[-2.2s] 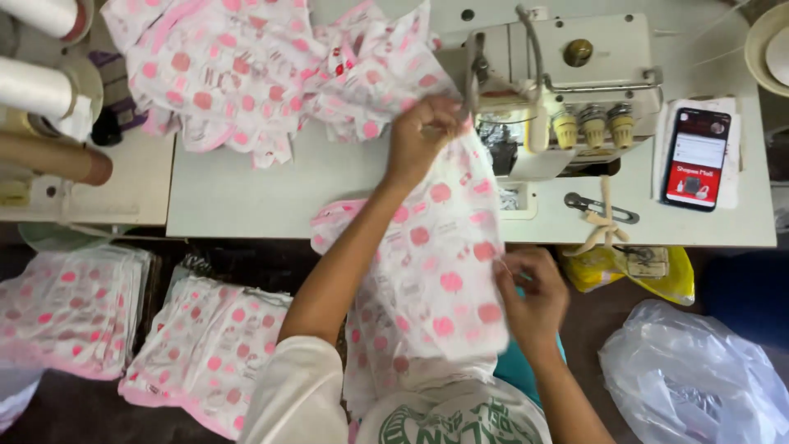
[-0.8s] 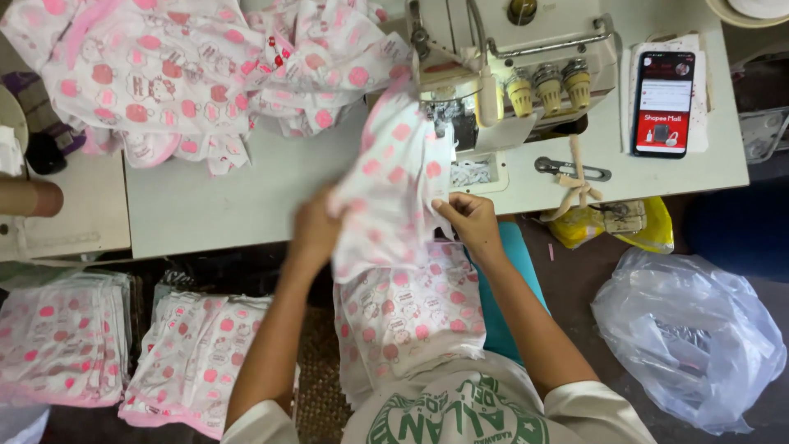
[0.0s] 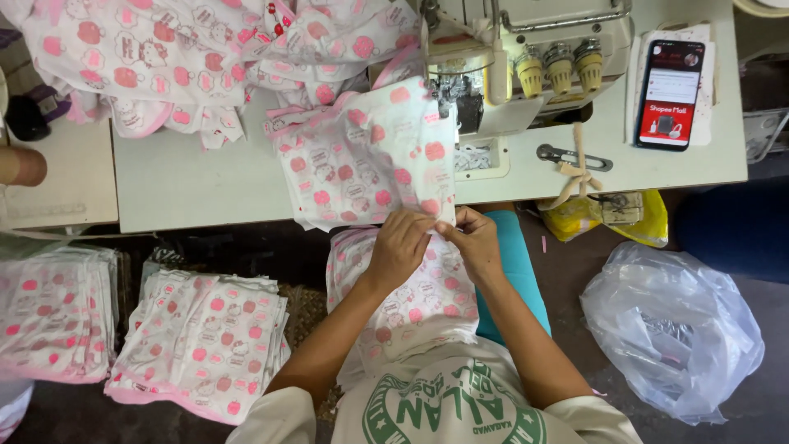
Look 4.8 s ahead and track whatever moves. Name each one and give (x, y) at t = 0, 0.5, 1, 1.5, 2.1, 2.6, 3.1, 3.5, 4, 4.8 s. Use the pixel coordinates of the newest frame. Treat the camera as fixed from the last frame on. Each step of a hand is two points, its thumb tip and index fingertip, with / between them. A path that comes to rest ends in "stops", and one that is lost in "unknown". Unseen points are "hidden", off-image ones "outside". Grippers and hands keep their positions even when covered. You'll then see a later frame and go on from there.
white fabric piece with pink apple print and pink trim: (367, 157) (363, 172) (379, 165) (369, 141) (347, 82) (305, 77) (344, 116) stops
left hand: (434, 231)/(437, 225) (419, 221)/(430, 225) (441, 232)/(449, 232) (421, 120)/(401, 76) (376, 24)/outside (275, 73)/(261, 63) (417, 258)/(422, 260) (447, 227)/(447, 225) (421, 293)/(427, 290) (449, 245)/(441, 239)
right hand: (435, 225)/(446, 231) (445, 225)/(447, 220) (457, 228)/(449, 219) (444, 200)/(440, 211) (443, 142)/(447, 173) (492, 233)/(491, 256) (445, 331)/(436, 321) (463, 326)/(454, 313) (427, 215)/(439, 209) (455, 243)/(456, 234)

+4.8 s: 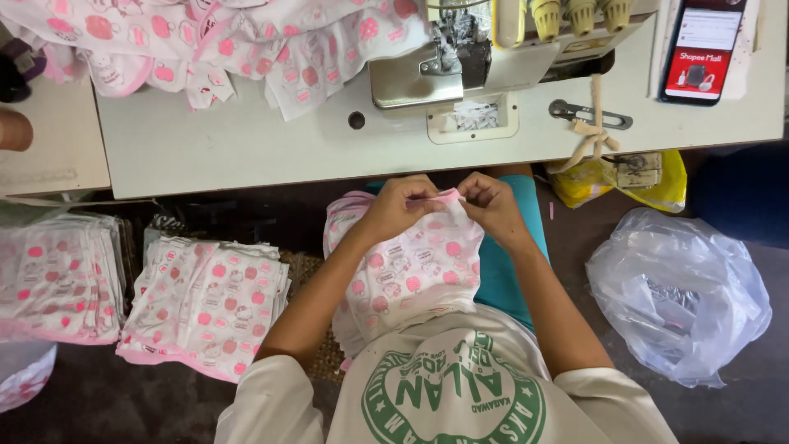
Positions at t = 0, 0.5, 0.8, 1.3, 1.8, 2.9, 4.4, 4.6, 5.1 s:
white fabric piece with pink apple print and pink trim: (413, 257) (397, 258) (382, 292) (316, 234) (339, 225) (365, 168) (395, 134) (392, 108) (349, 96)
left hand: (447, 209)/(439, 202) (416, 192)/(408, 196) (386, 263)/(396, 249) (257, 169)/(229, 155) (208, 185)/(199, 183) outside (405, 34)/(407, 18) (385, 104)/(358, 72) (404, 104)/(404, 67)
right hand: (455, 207)/(455, 197) (450, 251)/(454, 239) (454, 312)/(443, 306) (429, 277)/(433, 283) (488, 252)/(488, 236) (479, 227)/(491, 214) (445, 138)/(447, 139) (439, 118)/(438, 121) (438, 170)/(440, 174)

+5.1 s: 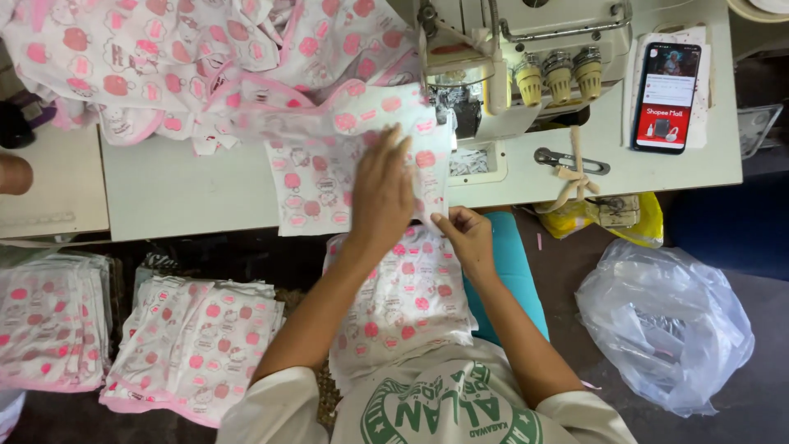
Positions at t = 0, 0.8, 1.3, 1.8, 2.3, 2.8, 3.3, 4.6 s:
white fabric piece with pink apple print and pink trim: (357, 160) (333, 76) (343, 89) (313, 106) stops
white fabric piece with pink apple print and trailing pink trim: (401, 300) (401, 300) (401, 300) (401, 300) (405, 297) (404, 297) (405, 298) (331, 395)
left hand: (407, 165)/(407, 135) (400, 45)/(376, 9) (319, 113)/(302, 108) unknown
right hand: (435, 218)/(437, 221) (443, 142)/(458, 177) (498, 224)/(501, 251) (450, 291)/(449, 297) (453, 330)/(448, 327) (446, 245)/(454, 233) (447, 266)/(452, 253) (408, 373)/(362, 343)

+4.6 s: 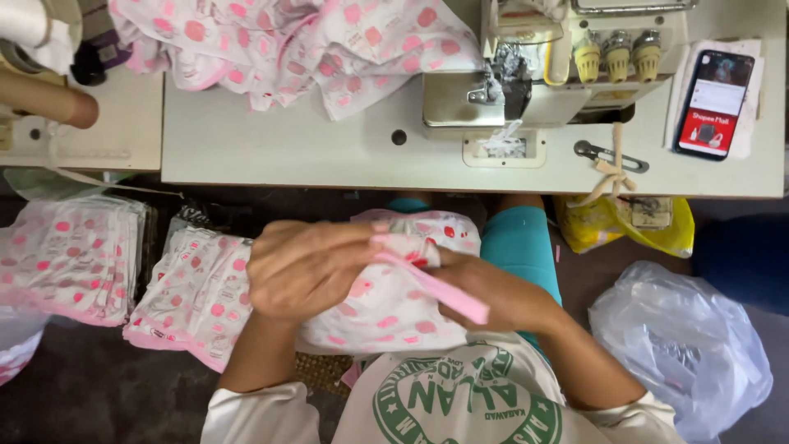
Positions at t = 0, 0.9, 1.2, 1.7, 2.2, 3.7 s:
white fabric piece with pink apple print and trailing pink trim: (382, 296) (357, 249) (416, 232) (451, 213) (436, 183) (399, 122)
left hand: (375, 241)/(379, 253) (248, 220)/(241, 220) (316, 195)/(307, 190) (368, 186)/(357, 176) (469, 71)/(459, 55) (365, 104)/(358, 71)
right hand: (445, 305)/(407, 270) (467, 270)/(475, 283) (507, 238)/(524, 251) (541, 248)/(555, 253) (507, 203)/(523, 180) (471, 175)/(471, 175)

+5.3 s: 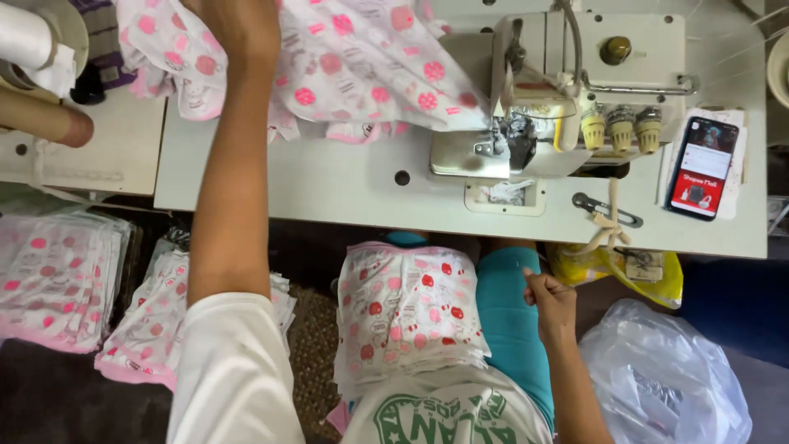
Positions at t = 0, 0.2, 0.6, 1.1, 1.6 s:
right hand: (524, 267)/(525, 291) (492, 284)/(496, 297) (461, 359)/(456, 349) (475, 267)/(472, 259) (466, 255)/(471, 255)

